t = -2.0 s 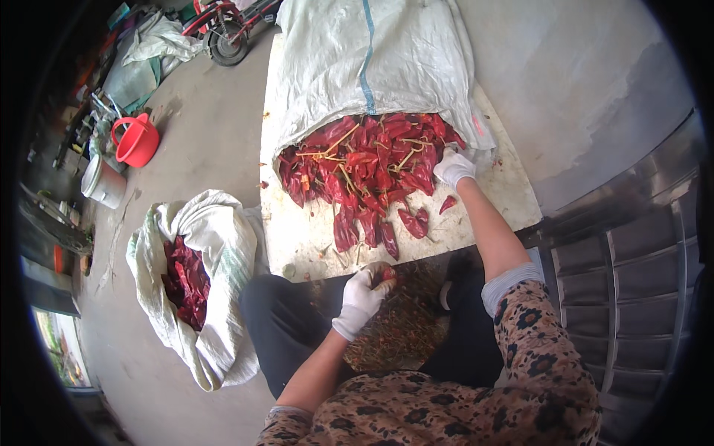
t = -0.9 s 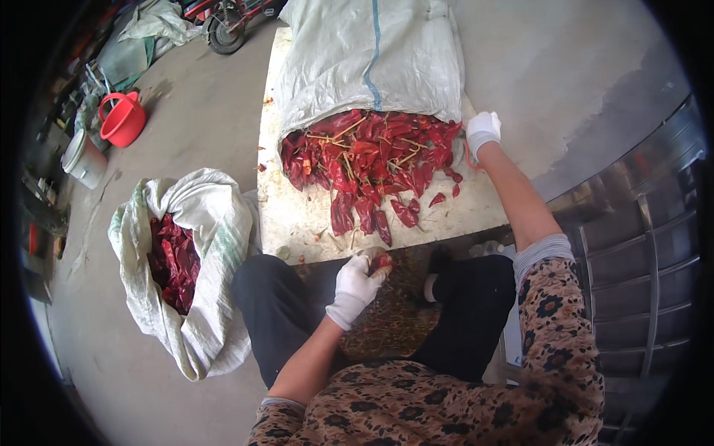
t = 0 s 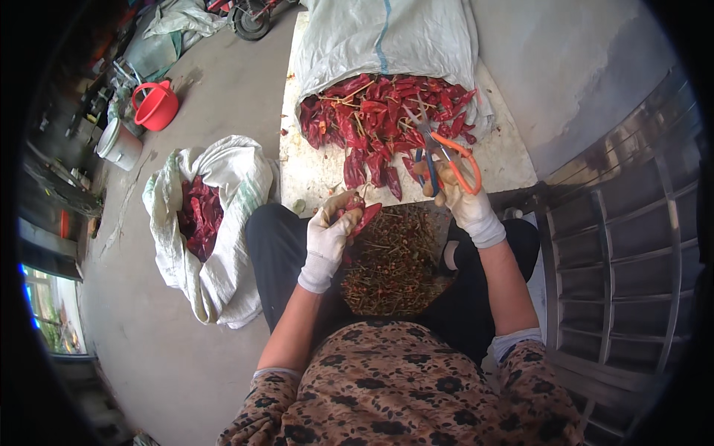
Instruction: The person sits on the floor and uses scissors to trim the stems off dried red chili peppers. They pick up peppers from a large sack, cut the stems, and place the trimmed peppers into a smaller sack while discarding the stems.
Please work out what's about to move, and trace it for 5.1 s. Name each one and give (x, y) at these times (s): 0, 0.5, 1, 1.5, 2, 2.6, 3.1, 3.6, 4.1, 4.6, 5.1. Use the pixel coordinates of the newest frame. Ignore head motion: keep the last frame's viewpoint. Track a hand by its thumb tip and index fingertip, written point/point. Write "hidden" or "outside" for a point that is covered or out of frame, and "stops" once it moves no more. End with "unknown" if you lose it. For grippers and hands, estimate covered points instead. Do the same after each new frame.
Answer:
scissors with orange and blue handles: (437, 147) (451, 144) (428, 194) (398, 212) (387, 224) (494, 125) (504, 121) (482, 148) (490, 154) stops
second bunch of dried red chilies: hidden hidden hidden hidden hidden hidden hidden (414, 142) (415, 151) (430, 157) (420, 158)
left hand: (357, 211)/(352, 195) (364, 213)/(364, 195) (362, 213)/(364, 198) (358, 214)/(364, 199) (353, 214)/(352, 201) (203, 195)/(191, 188) (447, 159)/(439, 156) (422, 145)/(416, 138) (419, 148)/(417, 140) (433, 163)/(435, 150) (432, 165)/(427, 152)
right hand: (446, 169)/(433, 145) (466, 161)/(438, 141) (407, 205)/(414, 187) (395, 220)/(386, 197) (388, 225)/(384, 209) (488, 125)/(493, 125) (493, 123)/(500, 120) (480, 144)/(484, 151) (427, 133)/(419, 136) (449, 135)/(439, 145) (467, 157)/(455, 148)

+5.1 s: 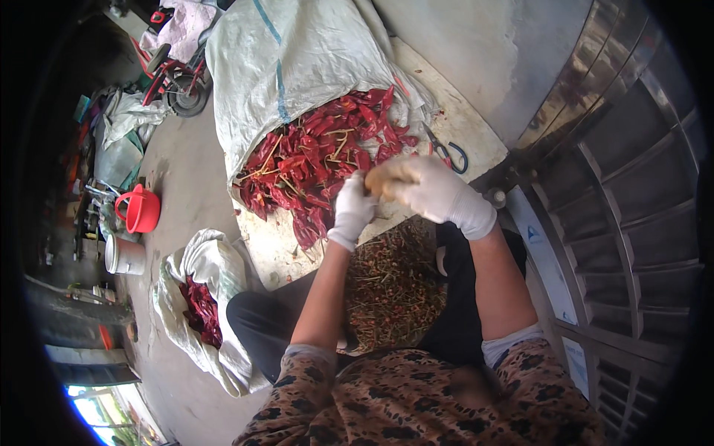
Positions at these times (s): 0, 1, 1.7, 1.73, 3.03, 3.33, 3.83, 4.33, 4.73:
second bunch of dried red chilies: (366, 187) hidden (346, 176) (345, 176) (380, 147) (360, 169) (362, 182) (375, 176) (371, 167)
left hand: (380, 189)/(371, 177) (385, 157)/(373, 145) (358, 180)/(356, 166) (357, 183)/(356, 168) (386, 150)/(381, 135) (375, 172)/(363, 155) (374, 186)/(365, 176) (381, 180)/(376, 167) (386, 169)/(377, 168)
right hand: (388, 190)/(371, 184) (429, 118)/(424, 106) (358, 169)/(360, 161) (356, 171)/(357, 163) (401, 141)/(407, 133) (371, 160)/(381, 159) (379, 148)/(377, 158) (408, 123)/(411, 138) (412, 123)/(417, 120)

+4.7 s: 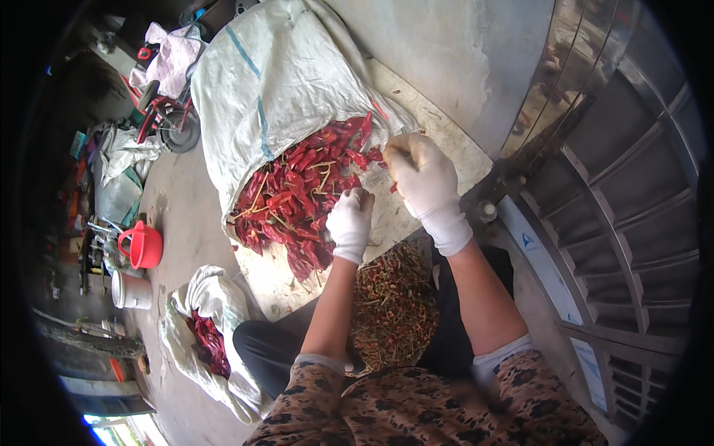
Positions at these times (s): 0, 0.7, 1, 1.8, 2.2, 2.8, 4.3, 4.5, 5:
scissors with orange and blue handles: (422, 172) (422, 172) (422, 172) (424, 167) (407, 167) (359, 244) (456, 162) (466, 160) (416, 169)
second bunch of dried red chilies: (357, 196) (341, 220) (341, 219) (344, 252) (333, 250) (326, 257) (376, 217) (376, 184) (365, 197)
left hand: (372, 196)/(363, 196) (343, 215)/(340, 202) (343, 215)/(333, 198) (352, 246)/(343, 230) (337, 247)/(328, 232) (328, 251)/(320, 236) (384, 204)/(379, 198) (381, 177)/(377, 159) (373, 190)/(363, 179)
right hand: (385, 153)/(391, 149) (336, 198)/(347, 197) (347, 189)/(368, 200) (425, 173)/(434, 168) (389, 182)/(407, 172) (356, 254)/(347, 231) (439, 155)/(433, 145) (456, 149)/(445, 141) (403, 171)/(411, 158)

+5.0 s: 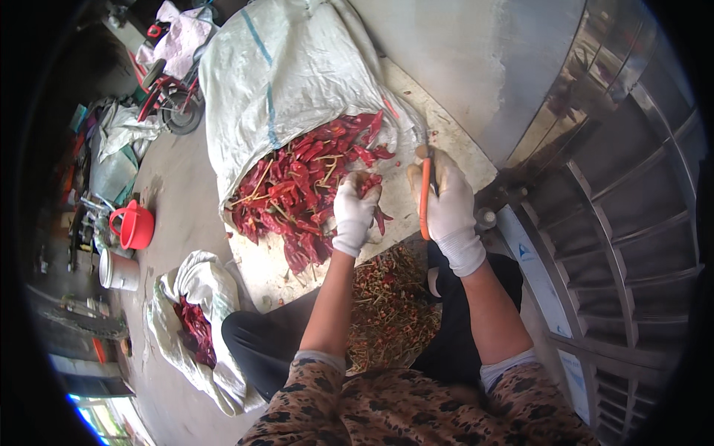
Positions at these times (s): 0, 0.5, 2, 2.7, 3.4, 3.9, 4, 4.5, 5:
scissors with orange and blue handles: (426, 169) (358, 228) (304, 290) (313, 294) (358, 216) (429, 167) (439, 161) (413, 168) (373, 211)
second bunch of dried red chilies: (369, 194) (322, 222) (283, 307) (286, 307) hidden hidden hidden hidden hidden
third bunch of dried red chilies: hidden hidden hidden hidden hidden hidden hidden (358, 167) (332, 193)
left hand: (378, 187)/(369, 176) (328, 215)/(314, 204) (285, 302)/(279, 285) (287, 302)/(281, 289) (182, 319)/(173, 315) (273, 229)/(277, 220) (332, 193)/(339, 180) (361, 165)/(358, 156) (341, 192)/(344, 186)
right hand: (414, 170)/(423, 158) (366, 231)/(371, 222) (313, 291)/(296, 272) (326, 288)/(309, 274) (345, 210)/(347, 213) (415, 152)/(410, 155) (425, 146)/(419, 150) (408, 172)/(415, 157) (376, 213)/(379, 210)

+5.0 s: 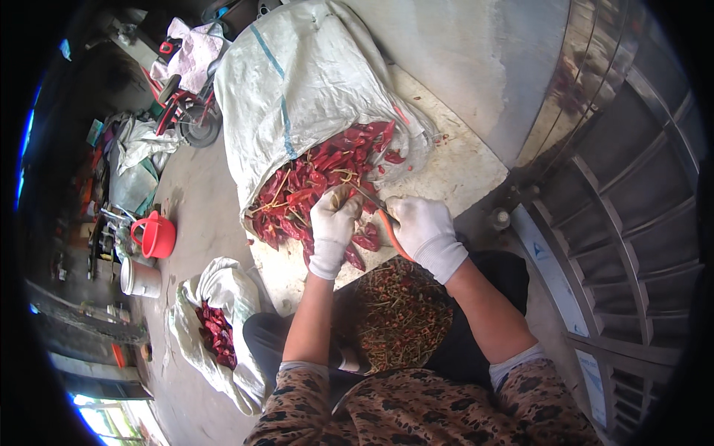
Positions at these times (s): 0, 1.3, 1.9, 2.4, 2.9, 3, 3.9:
scissors with orange and blue handles: (384, 214) (430, 179) (442, 175) (380, 203) (376, 220) (375, 220) (456, 167)
third bunch of dried red chilies: (346, 198) (353, 188) (379, 142) (338, 188) (340, 198) (338, 199) hidden
left hand: (355, 197)/(357, 192) (358, 187)/(360, 180) (388, 147)/(376, 140) (316, 172)/(325, 165) (318, 186)/(333, 173) (323, 191)/(326, 173) (403, 163)/(394, 161)
right hand: (388, 217)/(391, 213) (407, 182)/(405, 174) (419, 175)/(418, 161) (385, 212)/(392, 197) (363, 229)/(364, 240) (365, 228)/(358, 246) (448, 158)/(434, 143)

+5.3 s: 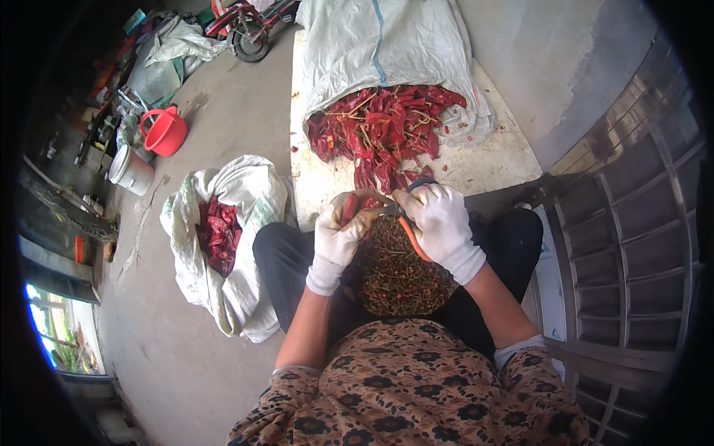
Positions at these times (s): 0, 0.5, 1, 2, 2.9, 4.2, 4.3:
scissors with orange and blue handles: (403, 217) (395, 230) (487, 151) (493, 147) stops
dried red chili pepper: (422, 180) (422, 180) (422, 180) (422, 177) (430, 219) (415, 195) (422, 208)
left hand: (367, 218)/(366, 192) (364, 214)/(367, 207) (234, 235)/(215, 219) (418, 181)/(418, 167) (434, 217)/(433, 212) (413, 190)/(415, 166) (421, 198)/(429, 185)
right hand: (407, 217)/(397, 192) (404, 227)/(404, 219) (479, 148)/(491, 145) (449, 176)/(455, 166) (450, 166)/(454, 179) (426, 171)/(421, 180) (444, 160)/(438, 166)

